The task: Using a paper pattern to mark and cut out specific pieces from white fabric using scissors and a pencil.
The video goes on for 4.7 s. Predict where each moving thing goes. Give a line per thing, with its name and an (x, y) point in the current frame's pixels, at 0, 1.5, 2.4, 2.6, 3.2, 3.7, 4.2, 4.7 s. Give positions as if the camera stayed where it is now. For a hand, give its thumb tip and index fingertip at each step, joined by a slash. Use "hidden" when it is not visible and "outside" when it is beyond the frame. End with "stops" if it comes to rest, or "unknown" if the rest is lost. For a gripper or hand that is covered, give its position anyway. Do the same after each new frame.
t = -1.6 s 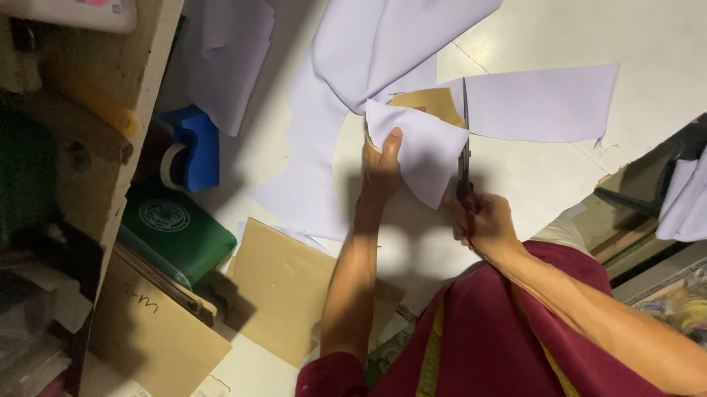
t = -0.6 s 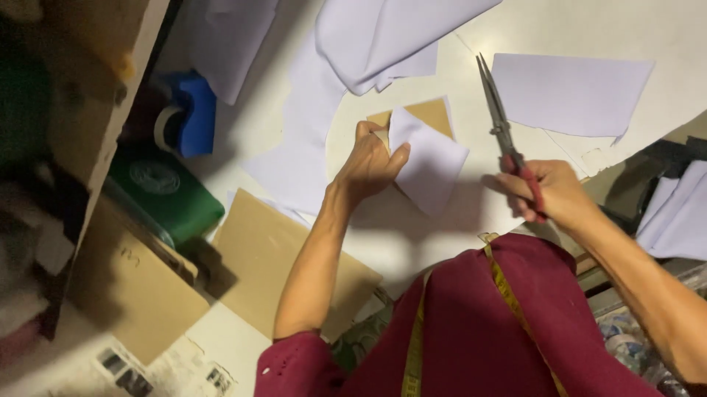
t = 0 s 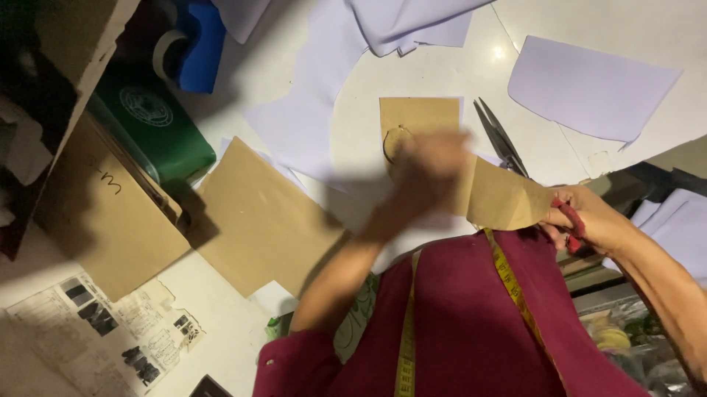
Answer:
red-handled scissors: (517, 168) (507, 161) (600, 93) (594, 98) (624, 131) stops
curved brown paper pattern: (470, 182) (462, 182) (462, 179) (462, 179) (446, 176) (456, 129) (619, 26) (705, 46)
curved white fabric cutout: (462, 116) (474, 145) (463, 149) (463, 149) (463, 149) (463, 149) (466, 177) (492, 185)
round tan pattern weight: (399, 144) (413, 152) (411, 148) (411, 147) (339, 137) (327, 141) stops
left hand: (467, 167)/(470, 142) (455, 103)/(457, 108) (433, 169)/(413, 130) (424, 164)/(415, 134) (360, 145)/(335, 123) (373, 161)/(345, 150) (419, 137)/(398, 144) (450, 155)/(422, 121)
right hand: (525, 212)/(556, 236) (531, 207)/(551, 211) (588, 131)/(631, 117) (592, 146)/(615, 128) (495, 201)/(498, 163) (536, 155)/(537, 146) (670, 29)/(700, 33) (546, 124)/(551, 47)

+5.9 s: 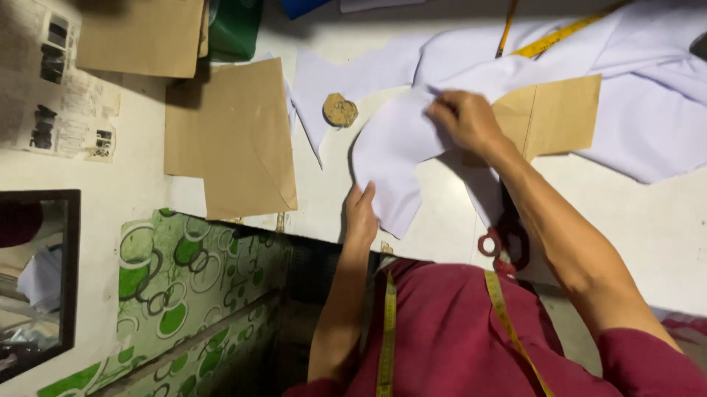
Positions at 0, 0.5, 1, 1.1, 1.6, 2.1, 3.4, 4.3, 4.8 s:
curved brown paper pattern: (536, 119) (536, 119) (536, 119) (505, 86) (492, 158) (477, 169) (549, 120) (567, 96) (567, 96)
curved white fabric cutout: (392, 149) (377, 164) (386, 154) (385, 154) (379, 161) (380, 167) (379, 163) (389, 157) (391, 153)
orange pencil: (507, 26) (487, 46) (469, 64) (465, 67) (493, 111) (483, 164) (589, 109) (473, 161) (481, 164)
left hand: (373, 185)/(373, 174) (393, 206)/(389, 198) (409, 199)/(398, 213) (412, 200)/(399, 213) (382, 204)/(390, 196) (398, 207)/(396, 195) (420, 213)/(434, 209) (444, 205)/(442, 204) (456, 205)/(457, 202)

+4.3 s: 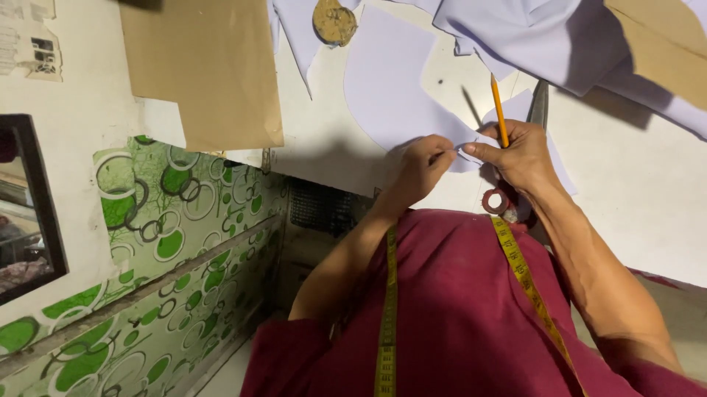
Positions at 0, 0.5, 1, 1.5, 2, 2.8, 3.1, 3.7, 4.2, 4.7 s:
orange pencil: (499, 110) (506, 116) (521, 112) (513, 118) (510, 122) (502, 128) (503, 128) (499, 122) (505, 116) (492, 151)
left hand: (453, 157)/(452, 155) (468, 157)/(470, 153) (465, 155)/(468, 153) (474, 152)/(469, 153) (479, 160)/(473, 156) (474, 157)/(470, 156) (473, 156)/(471, 157) (364, 113)/(363, 119) (455, 143)/(453, 126) (455, 151)/(456, 125)
right hand: (465, 146)/(479, 144) (478, 142)/(480, 145) (493, 131)/(487, 152) (481, 143)/(479, 145) (481, 144)/(479, 145) (478, 143)/(478, 150) (479, 142)/(479, 154) (495, 145)/(502, 149) (525, 142)/(518, 128) (526, 180)/(506, 169)

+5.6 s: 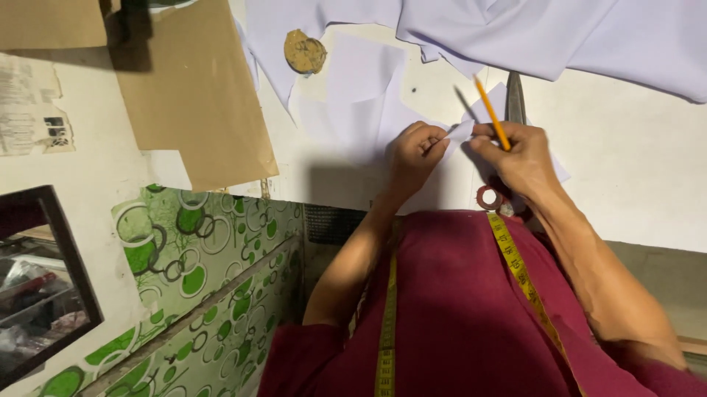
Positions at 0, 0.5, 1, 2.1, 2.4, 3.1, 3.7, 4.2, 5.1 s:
orange pencil: (493, 114) (476, 112) (473, 113) (474, 114) (473, 116) (470, 114) (498, 118) (460, 155) (496, 152)
left hand: (445, 140)/(443, 141) (447, 141)/(449, 137) (446, 147)/(446, 139) (449, 154)/(450, 146) (448, 152)/(448, 145) (453, 152)/(451, 145) (416, 138)/(420, 133) (419, 146)/(419, 134) (433, 153)/(423, 133)
right hand: (477, 141)/(480, 137) (446, 143)/(454, 138) (450, 144)/(454, 145) (453, 149)/(457, 151) (452, 146)/(455, 147) (447, 144)/(450, 149) (489, 142)/(487, 140) (490, 178)/(477, 158) (525, 173)/(511, 158)

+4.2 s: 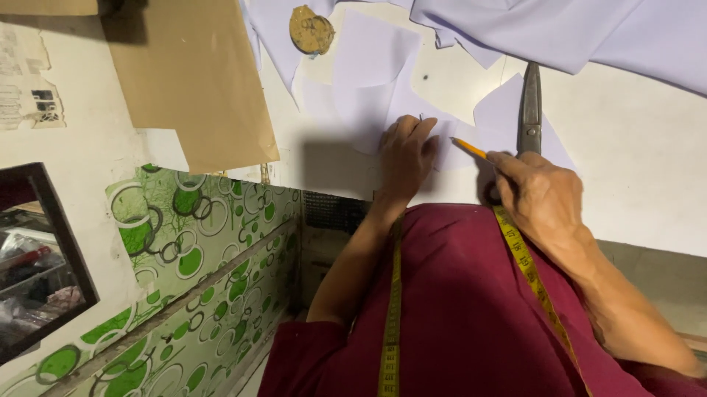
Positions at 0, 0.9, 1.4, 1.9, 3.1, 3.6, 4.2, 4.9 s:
curved white fabric cutout: (384, 94) (384, 94) (391, 111) (415, 128) (499, 182) (505, 253) (474, 326) (520, 346)
orange pencil: (472, 149) (509, 147) (560, 101) (582, 106) stops
left hand: (431, 138)/(432, 126) (445, 145)/(435, 124) (350, 121)/(345, 89) (378, 62)/(368, 23) (484, 185)/(512, 163) (477, 252)/(503, 218) (472, 321)/(471, 314) (520, 339)/(523, 332)
right hand: (504, 176)/(492, 154) (541, 172)/(527, 156) (565, 120)/(572, 115) (496, 145)/(498, 137) (568, 215)/(561, 200) (575, 350)/(594, 344) (487, 359)/(487, 356) (531, 373)/(530, 370)

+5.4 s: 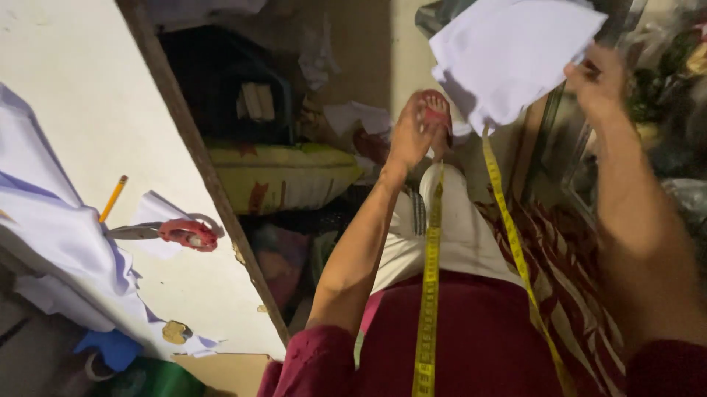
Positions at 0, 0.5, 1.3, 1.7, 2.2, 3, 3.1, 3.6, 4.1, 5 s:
red-handled scissors: (164, 232) (164, 232) (164, 232) (164, 232) (136, 232) (116, 205) (116, 208) (136, 221) (96, 262) (47, 282)
small white fabric offcut: (160, 223) (160, 223) (160, 223) (160, 223) (177, 220) (172, 322) (184, 319) (335, 245) hidden hidden
orange pencil: (113, 200) (113, 200) (113, 200) (100, 203) (145, 242) (122, 209) (119, 212) (137, 223) (101, 255) (71, 285)
left hand: (436, 123)/(425, 96) (396, 232)/(395, 220) (169, 318)/(172, 304) (178, 297)/(180, 288) (165, 253)/(164, 252) (163, 357)/(166, 349) (180, 350)/(182, 344) (329, 262)/(330, 255) (284, 338)/(294, 330) (177, 329)/(159, 351)
right hand: (573, 65)/(586, 52) (557, 163)/(546, 167) (132, 227)/(123, 220) (128, 194)/(117, 194) (153, 234)/(134, 218) (127, 207)/(112, 194) (125, 211)/(111, 195) (142, 222)/(129, 211) (99, 251)/(84, 258) (76, 281)/(58, 276)

